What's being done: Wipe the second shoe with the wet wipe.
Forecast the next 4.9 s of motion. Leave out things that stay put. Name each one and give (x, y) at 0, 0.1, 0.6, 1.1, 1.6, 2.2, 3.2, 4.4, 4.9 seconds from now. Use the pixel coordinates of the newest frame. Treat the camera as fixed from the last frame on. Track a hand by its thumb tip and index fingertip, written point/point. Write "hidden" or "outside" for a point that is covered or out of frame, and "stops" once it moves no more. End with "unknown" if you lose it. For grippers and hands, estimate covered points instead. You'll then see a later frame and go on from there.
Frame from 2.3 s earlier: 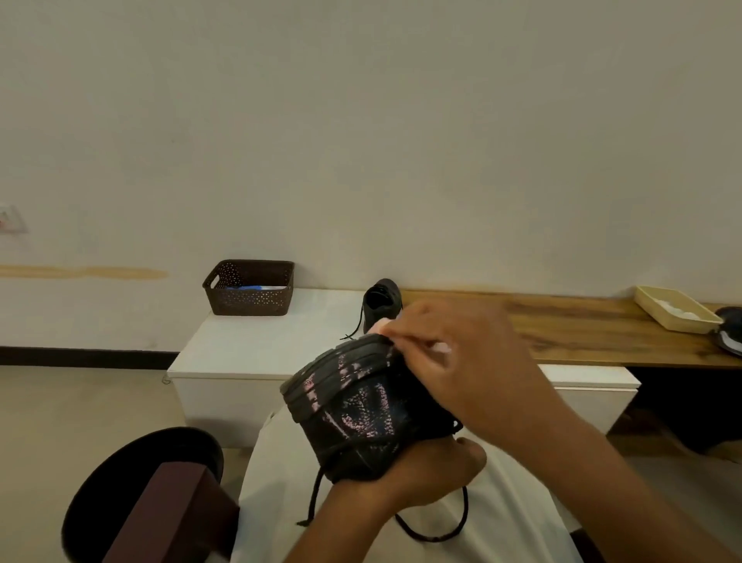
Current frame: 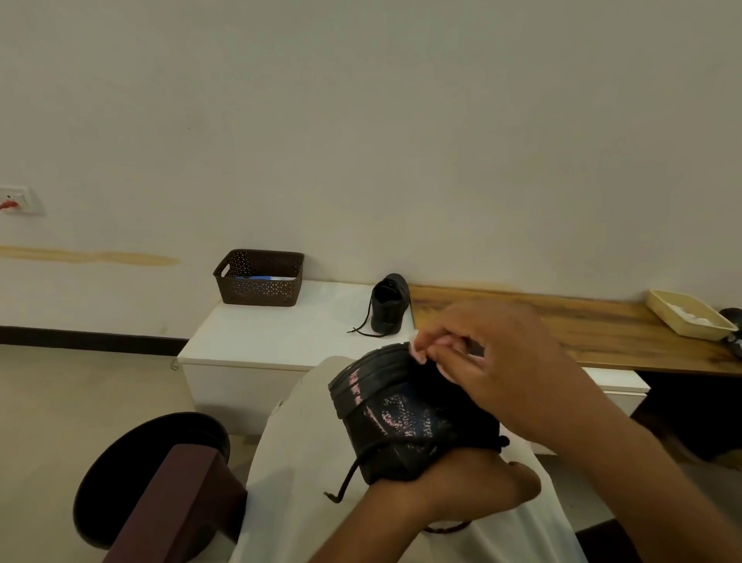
pink-stained wet wipe: hidden (390, 363) (377, 416) hidden hidden hidden hidden hidden hidden

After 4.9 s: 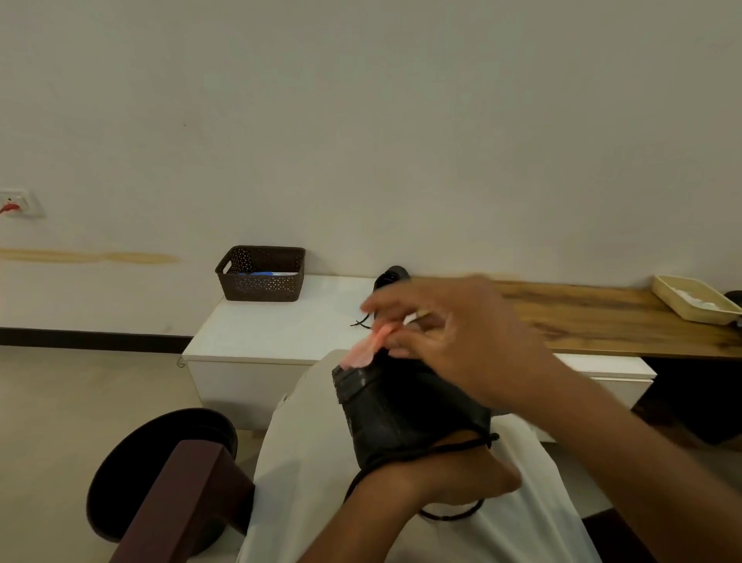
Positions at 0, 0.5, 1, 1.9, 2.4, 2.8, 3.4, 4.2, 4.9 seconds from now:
black lace-up shoe: hidden hidden (406, 386) (405, 346) (380, 317) (411, 241) (384, 248) (374, 279) (362, 268)
pink-stained wet wipe: hidden hidden (428, 341) (459, 281) (412, 369) (402, 264) (418, 311) (432, 273) (426, 363)

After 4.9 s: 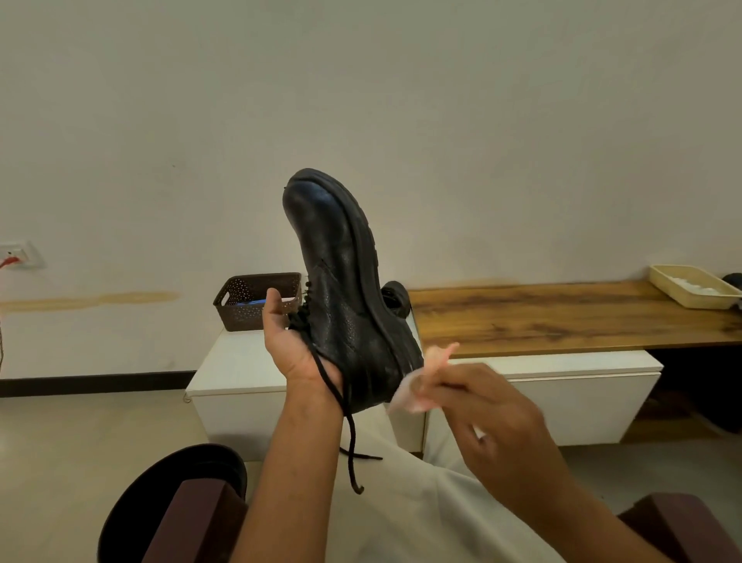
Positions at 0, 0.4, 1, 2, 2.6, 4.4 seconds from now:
black lace-up shoe: (348, 293) (346, 289) (351, 279) (354, 295) (361, 284) (400, 293)
pink-stained wet wipe: (420, 381) (390, 332) (367, 300) (413, 368) (402, 316) (498, 327)
left hand: (285, 284)/(323, 278) (290, 282)/(340, 277) (296, 282)/(354, 274) (298, 281)/(334, 279) (313, 274)/(350, 273) (418, 322)/(423, 291)
right hand: (439, 396)/(427, 385) (400, 356)/(389, 341) (402, 314)/(390, 295) (428, 389)/(418, 374) (419, 334)/(406, 319) (501, 336)/(497, 319)

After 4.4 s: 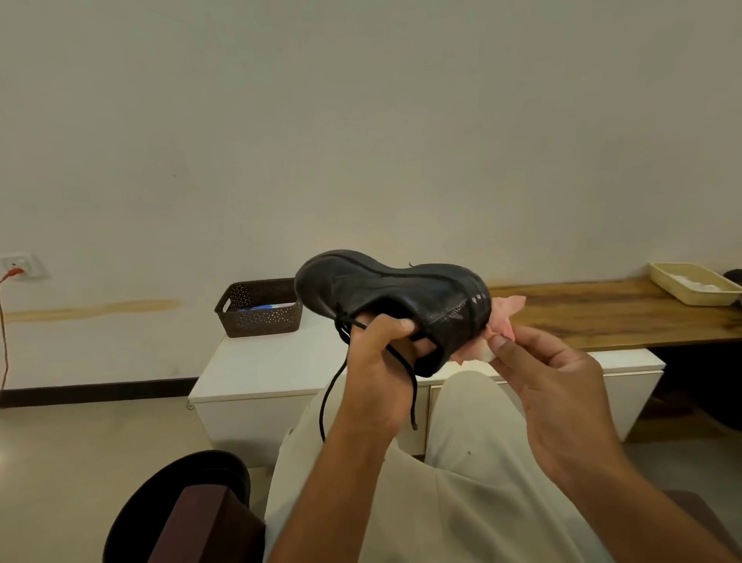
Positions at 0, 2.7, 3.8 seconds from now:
black lace-up shoe: (394, 297) (344, 336) (340, 338)
pink-stained wet wipe: (493, 329) (383, 324) (390, 319)
left hand: (412, 325)/(417, 295) (362, 320)/(377, 307) (327, 322)/(358, 304)
right hand: (495, 338)/(492, 321) (416, 333)/(400, 318) (420, 332)/(406, 318)

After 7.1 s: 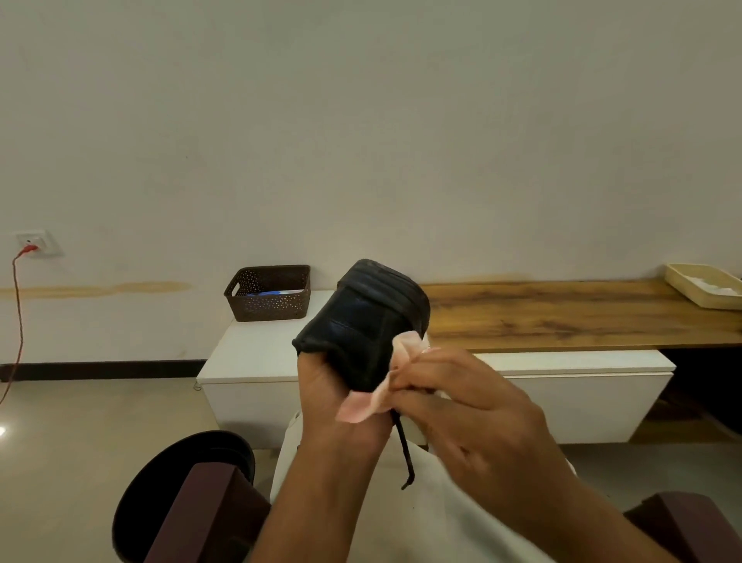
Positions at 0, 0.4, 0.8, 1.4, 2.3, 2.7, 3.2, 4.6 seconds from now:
black lace-up shoe: (364, 323) (367, 311) (366, 319) (378, 351) (358, 339) (374, 334) (363, 339) (312, 322)
pink-stained wet wipe: (385, 381) (362, 346) (370, 328) (375, 280) (416, 349) (422, 249) (441, 322) (377, 347)
left hand: (373, 318)/(394, 313) (367, 322)/(390, 302) (372, 320)/(402, 305) (347, 313)/(382, 300) (319, 316)/(349, 291) (358, 317)/(378, 300) (382, 347)/(400, 340) (409, 363)/(400, 336)
right hand: (411, 394)/(396, 380) (382, 373)/(367, 358) (394, 352)/(385, 340) (411, 293)/(402, 276) (432, 368)/(425, 346) (447, 263)/(445, 243) (456, 339)/(447, 324) (399, 359)/(386, 364)

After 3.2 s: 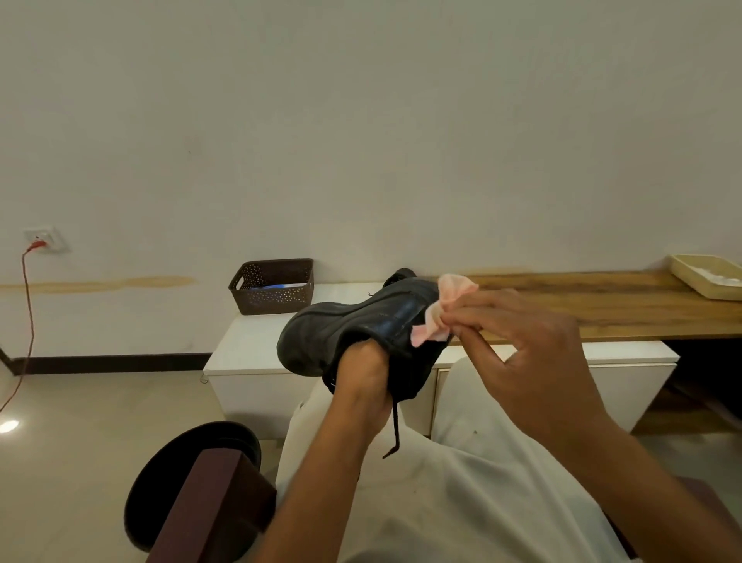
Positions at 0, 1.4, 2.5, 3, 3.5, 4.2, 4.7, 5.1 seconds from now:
black lace-up shoe: (365, 329) (315, 312) (404, 344) (407, 350) (388, 347) (389, 337) (373, 303) (369, 278)
pink-stained wet wipe: (442, 310) (378, 335) (381, 255) (436, 335) (413, 325) (396, 295) (416, 298) (388, 253)
left hand: (384, 336)/(401, 329) (410, 352)/(402, 326) (431, 403)/(437, 379) (441, 416)/(455, 379) (406, 395)/(403, 374) (400, 392)/(404, 365) (378, 322)/(374, 318) (374, 290)/(373, 290)
right hand: (456, 327)/(447, 312) (400, 346)/(387, 352) (403, 257)/(394, 250) (447, 341)/(433, 336) (425, 319)/(415, 328) (415, 294)/(409, 294) (428, 296)/(420, 295) (401, 252)/(395, 251)

